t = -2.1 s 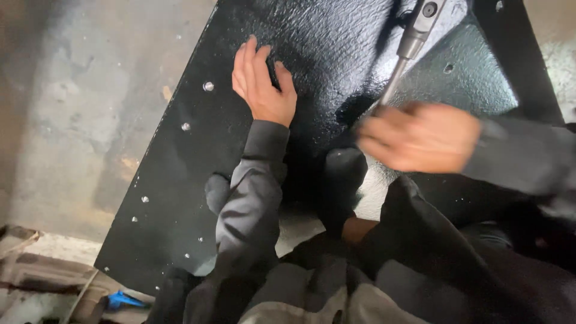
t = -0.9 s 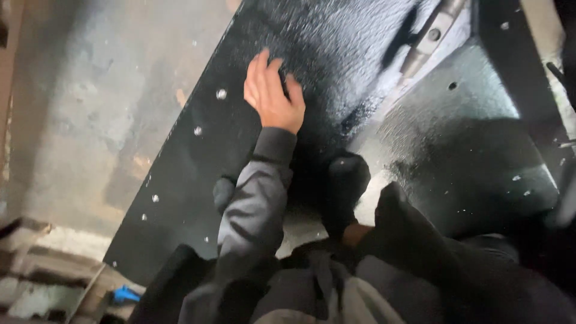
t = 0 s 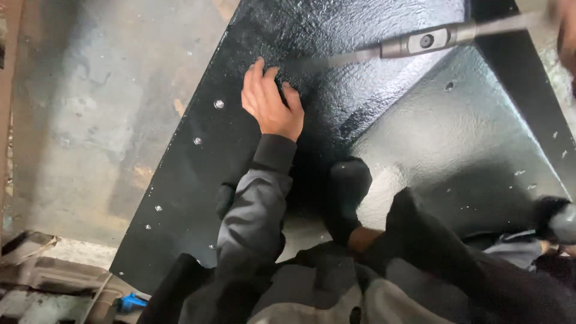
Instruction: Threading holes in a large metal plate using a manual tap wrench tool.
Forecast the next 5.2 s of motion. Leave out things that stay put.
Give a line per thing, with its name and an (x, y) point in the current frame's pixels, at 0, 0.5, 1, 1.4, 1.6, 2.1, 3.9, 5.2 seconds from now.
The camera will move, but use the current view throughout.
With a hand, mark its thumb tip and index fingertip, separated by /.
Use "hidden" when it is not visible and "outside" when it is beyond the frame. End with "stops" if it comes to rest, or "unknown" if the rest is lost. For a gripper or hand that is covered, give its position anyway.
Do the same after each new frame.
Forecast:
steel tap wrench: (425, 42) (424, 42) (418, 51) (416, 49) (421, 41) (393, 43) (406, 49) (383, 66)
left hand: (286, 86)/(275, 69) (287, 81)/(276, 64) (290, 83)/(280, 65) (290, 86)/(280, 68) (291, 84)/(280, 67) (284, 87)/(274, 70) (389, 112)/(371, 65) (443, 118)/(450, 125)

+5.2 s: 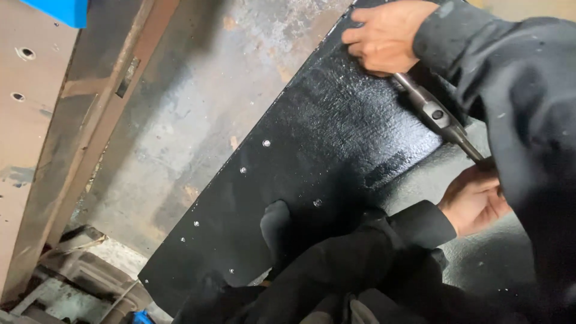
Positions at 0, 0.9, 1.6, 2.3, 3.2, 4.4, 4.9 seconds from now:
steel tap wrench: (437, 114) (436, 117) (436, 123) hidden (428, 140) (415, 171) (422, 161)
left hand: (497, 172)/(505, 180) (368, 129)/(365, 122) (361, 88)/(352, 73) (547, 131)/(543, 105) (394, 146)/(380, 147) (462, 105)/(457, 99) (489, 109)/(473, 102)
right hand: (380, 66)/(379, 53) (550, 99)/(563, 109) (477, 170)/(504, 172) (357, 192)/(355, 195) (487, 113)/(496, 122) (393, 215)/(395, 232) (376, 198)/(371, 213)

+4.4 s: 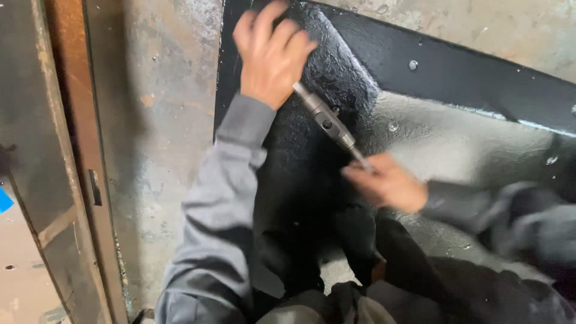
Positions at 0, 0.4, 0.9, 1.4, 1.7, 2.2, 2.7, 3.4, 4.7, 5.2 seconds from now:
steel tap wrench: (327, 124) (336, 108) (335, 89) (323, 67) (311, 55) (289, 35) (252, 58) (258, 121) (237, 109) (232, 100)
left hand: (316, 42)/(307, 40) (358, 24)/(342, 28) (286, 58)/(276, 75) (368, 129)/(343, 127) (409, 143)/(395, 141) (136, 251)/(133, 209) (195, 82)/(169, 52) (369, 103)/(372, 35) (206, 105)/(190, 80) (241, 148)/(234, 132)
right hand: (344, 173)/(356, 187) (320, 167)/(328, 184) (397, 125)/(411, 122) (231, 10)/(256, 7) (193, 65)/(211, 43) (340, 158)/(332, 147) (384, 117)/(376, 86) (382, 229)/(379, 206) (354, 240)/(355, 222) (230, 117)/(234, 81)

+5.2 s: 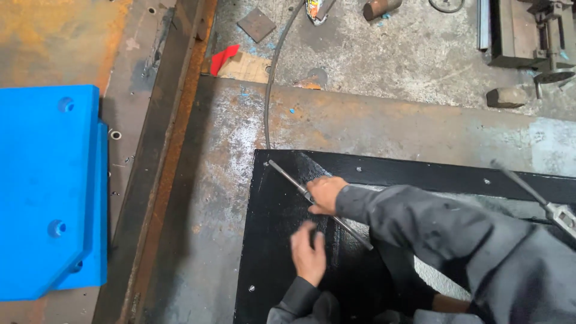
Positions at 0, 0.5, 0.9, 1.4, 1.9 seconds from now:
steel tap wrench: (312, 200) (315, 196) (326, 194) (320, 199) (324, 194)
left hand: (320, 235)/(313, 224) (322, 212)/(315, 197) (283, 239)/(272, 227) (281, 235)/(270, 225) (285, 229)/(273, 219)
right hand: (312, 211)/(313, 188) (314, 208)/(310, 205) (312, 224)/(318, 202) (325, 192)/(315, 192) (316, 207)/(310, 180)

